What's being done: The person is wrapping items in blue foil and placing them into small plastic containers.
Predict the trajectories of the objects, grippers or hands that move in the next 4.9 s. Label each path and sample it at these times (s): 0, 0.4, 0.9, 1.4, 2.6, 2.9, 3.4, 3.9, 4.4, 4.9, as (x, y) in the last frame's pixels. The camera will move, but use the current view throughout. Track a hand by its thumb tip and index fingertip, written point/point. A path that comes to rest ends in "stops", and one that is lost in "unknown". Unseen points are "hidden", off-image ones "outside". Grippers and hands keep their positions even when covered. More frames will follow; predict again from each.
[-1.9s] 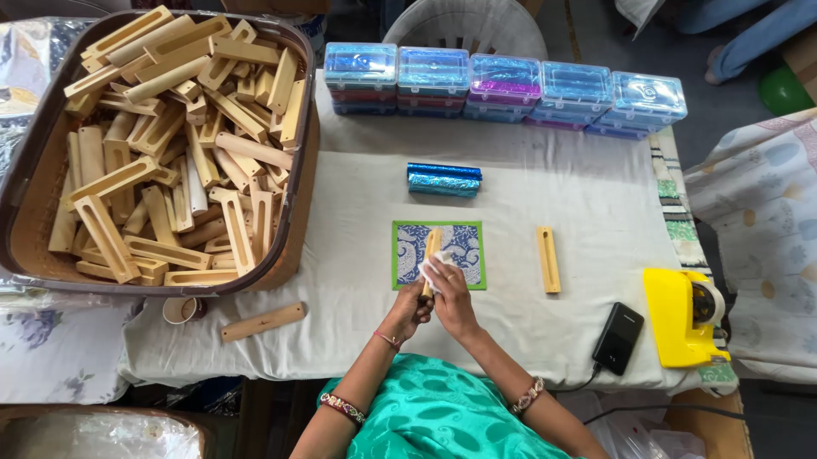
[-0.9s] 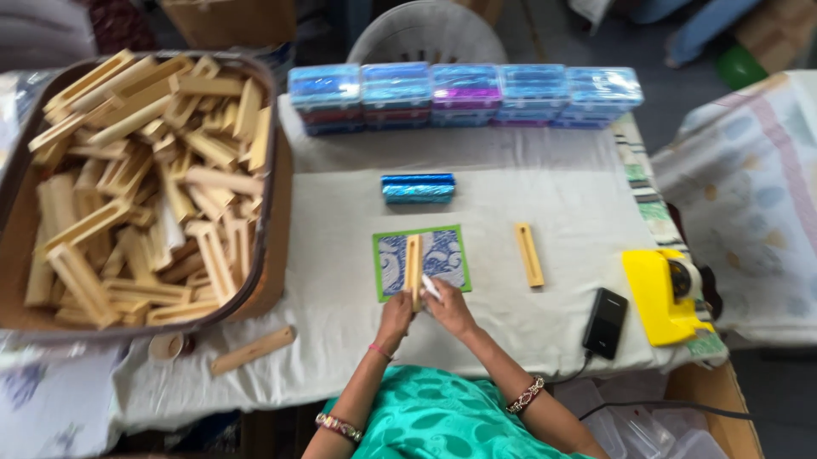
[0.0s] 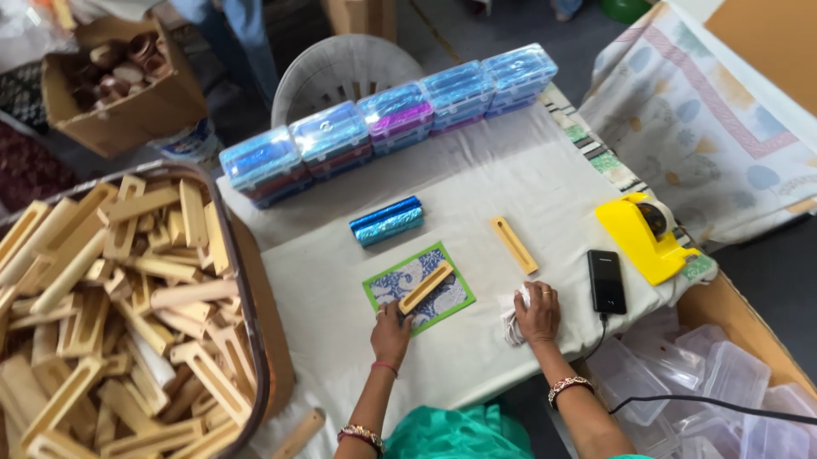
slotted light wooden block: (425, 288) (427, 292) (423, 289) (422, 284) hidden hidden hidden hidden (412, 257) (412, 257)
light wooden block with two holes: (514, 245) (514, 245) (514, 245) (510, 240) (411, 280) (409, 280) (410, 277) (400, 260) (408, 250) (408, 250)
white cloth rag: (517, 320) (525, 324) (534, 323) (520, 314) stops
left hand: (411, 317)/(396, 300) (405, 322)/(388, 300) (406, 321)/(386, 302) (403, 310)/(384, 295) (405, 306)/(382, 286) (405, 306)/(382, 286) (405, 306)/(381, 284) (405, 305)/(383, 284) (405, 306)/(384, 286) (418, 322)/(406, 310)
right hand: (516, 293)/(525, 283) (521, 299)/(530, 291) (515, 294)/(520, 292) (510, 254)/(517, 242) (433, 276)/(415, 265) (428, 279)/(411, 267) (430, 275)/(411, 262) (418, 260)/(399, 248) (455, 268)/(454, 219) (467, 265)/(468, 242)

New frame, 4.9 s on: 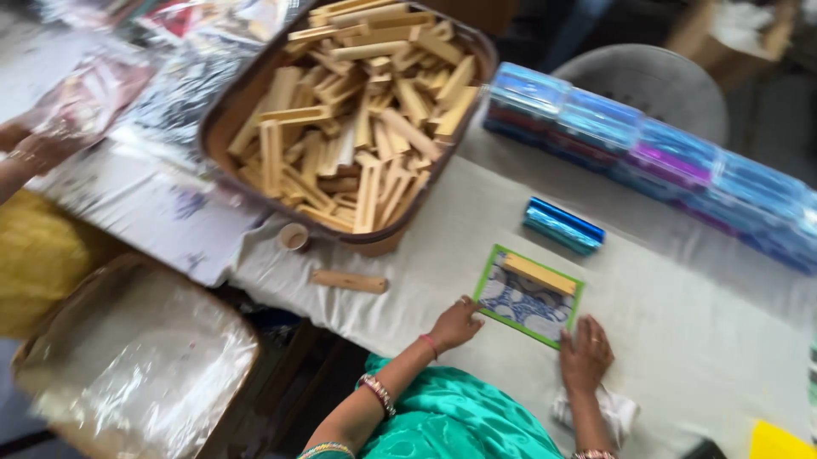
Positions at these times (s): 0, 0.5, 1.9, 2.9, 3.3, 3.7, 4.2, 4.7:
blue foil sheet: hidden hidden hidden (303, 313) (435, 340) (509, 351) (528, 331) (535, 353)
left hand: (482, 323)/(482, 307) (380, 315)/(376, 315) (243, 312)/(230, 313) (269, 321)/(263, 314) (421, 315)/(423, 298) (516, 323)/(518, 310) (513, 341)/(495, 295) (453, 315)/(457, 303)
right hand: (563, 330)/(583, 317) (558, 327)/(575, 317) (555, 295)/(567, 286) (595, 344)/(612, 339) (622, 380)/(655, 370) (522, 364)/(531, 337) (551, 335)/(534, 329) (562, 341)/(543, 338)

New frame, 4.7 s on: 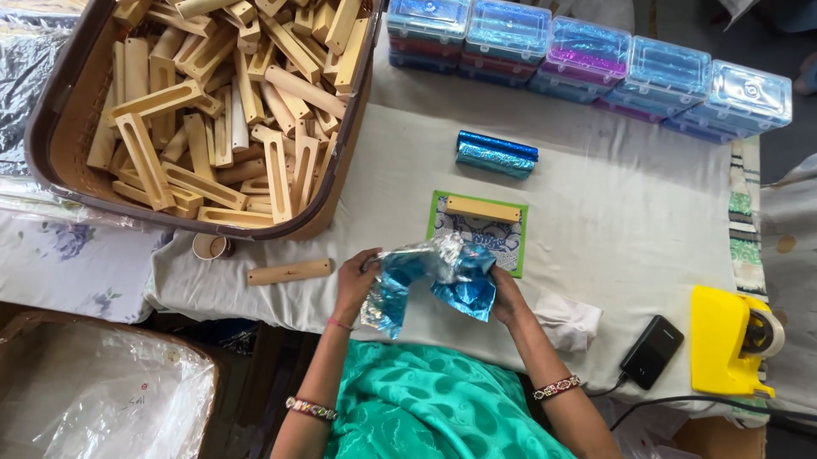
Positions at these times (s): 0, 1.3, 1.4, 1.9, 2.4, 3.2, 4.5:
tan rounded wooden block: (288, 272) (288, 272) (288, 272) (305, 263) (229, 286) (263, 282) (263, 282)
blue foil sheet: (465, 278) (310, 253) (338, 290) (356, 287) (291, 312) (429, 294) (433, 270)
blue and silver foil sheet: (393, 287) (217, 328) (222, 329) (227, 302) (218, 301) (231, 301) (231, 301)
left hand: (378, 264)/(380, 251) (219, 357)/(221, 343) (224, 354)/(226, 341) (249, 320)/(242, 314) (265, 313)/(263, 304) (397, 283)/(386, 256) (413, 268)/(425, 254)
right hand: (486, 261)/(470, 262) (307, 241)/(313, 232) (314, 287)/(310, 270) (338, 293)/(338, 272) (274, 308)/(272, 292) (434, 266)/(425, 275) (457, 268)/(437, 255)

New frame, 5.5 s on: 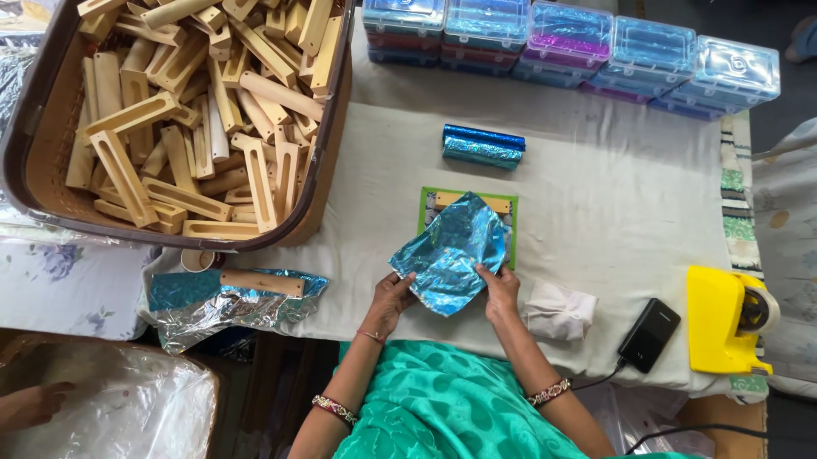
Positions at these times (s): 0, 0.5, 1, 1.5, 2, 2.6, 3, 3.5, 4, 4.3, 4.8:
blue foil sheet: (451, 254) (442, 253) (427, 259) (443, 266) (453, 280) (451, 285) (452, 283) (445, 276) (447, 272) (445, 269) (440, 271)
left hand: (415, 275)/(417, 270) (397, 253)/(400, 251) (384, 267)/(386, 263) (406, 251)/(378, 224) (428, 244)/(431, 243) (422, 245)/(422, 239) (425, 239)/(426, 238) (402, 227)/(403, 225) (455, 272)/(453, 236) (452, 273)/(449, 236) (449, 275)/(446, 237)
right hand: (478, 266)/(484, 258) (488, 272)/(487, 272) (464, 257)/(502, 245) (484, 249)/(497, 226) (485, 256)/(488, 231) (489, 250)/(498, 230) (494, 252)/(499, 231) (482, 238)/(483, 225) (481, 237)/(484, 223) (483, 245)/(493, 231) (450, 261)/(466, 238)

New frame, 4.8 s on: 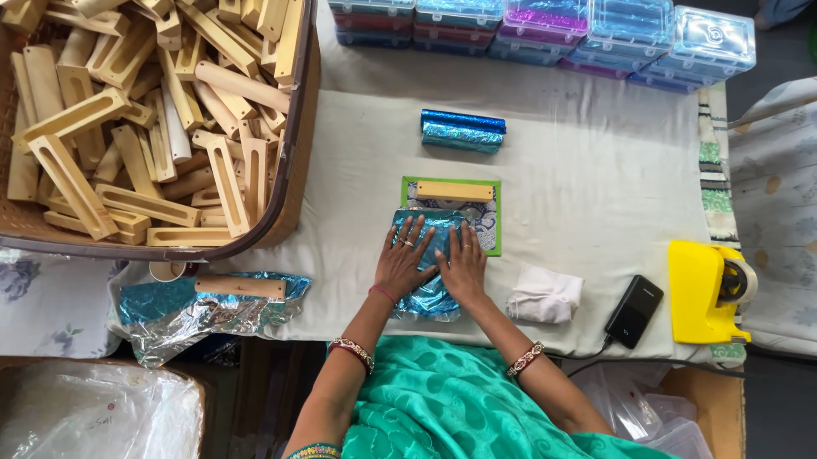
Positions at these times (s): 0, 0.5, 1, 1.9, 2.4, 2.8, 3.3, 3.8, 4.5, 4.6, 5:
left hand: (437, 266)/(432, 227) (418, 267)/(416, 234) (415, 319)/(405, 281) (452, 303)/(462, 282) (428, 272)/(423, 237) stops
right hand: (437, 252)/(453, 227) (442, 258)/(458, 226) (441, 259)/(456, 225) (440, 258)/(456, 225) (443, 271)/(456, 231) (464, 287)/(478, 271) (471, 306)/(477, 305) (482, 292)/(485, 278) (461, 249)/(484, 223) (447, 253)/(466, 224) (419, 248)/(431, 218)

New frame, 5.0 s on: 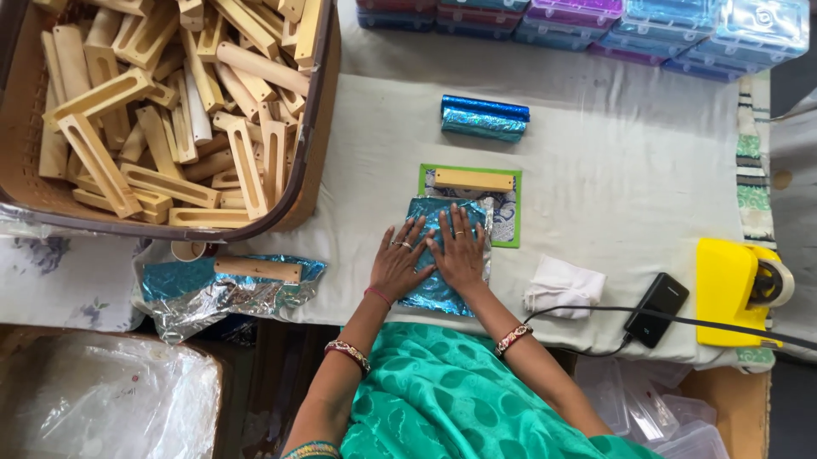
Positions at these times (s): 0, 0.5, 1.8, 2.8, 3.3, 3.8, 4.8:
light wooden block with two holes: (474, 180) (474, 180) (474, 180) (464, 183) (440, 220) stops
left hand: (435, 267)/(431, 229) (398, 220)/(389, 189) (443, 250)/(434, 219) (444, 253)/(433, 220) (443, 253)/(429, 220) (417, 247)/(410, 223) (415, 248)/(406, 218)
right hand: (428, 240)/(442, 210) (424, 243)/(441, 212) (442, 248)/(455, 213) (481, 194)/(474, 175) (453, 234)/(452, 210) stops

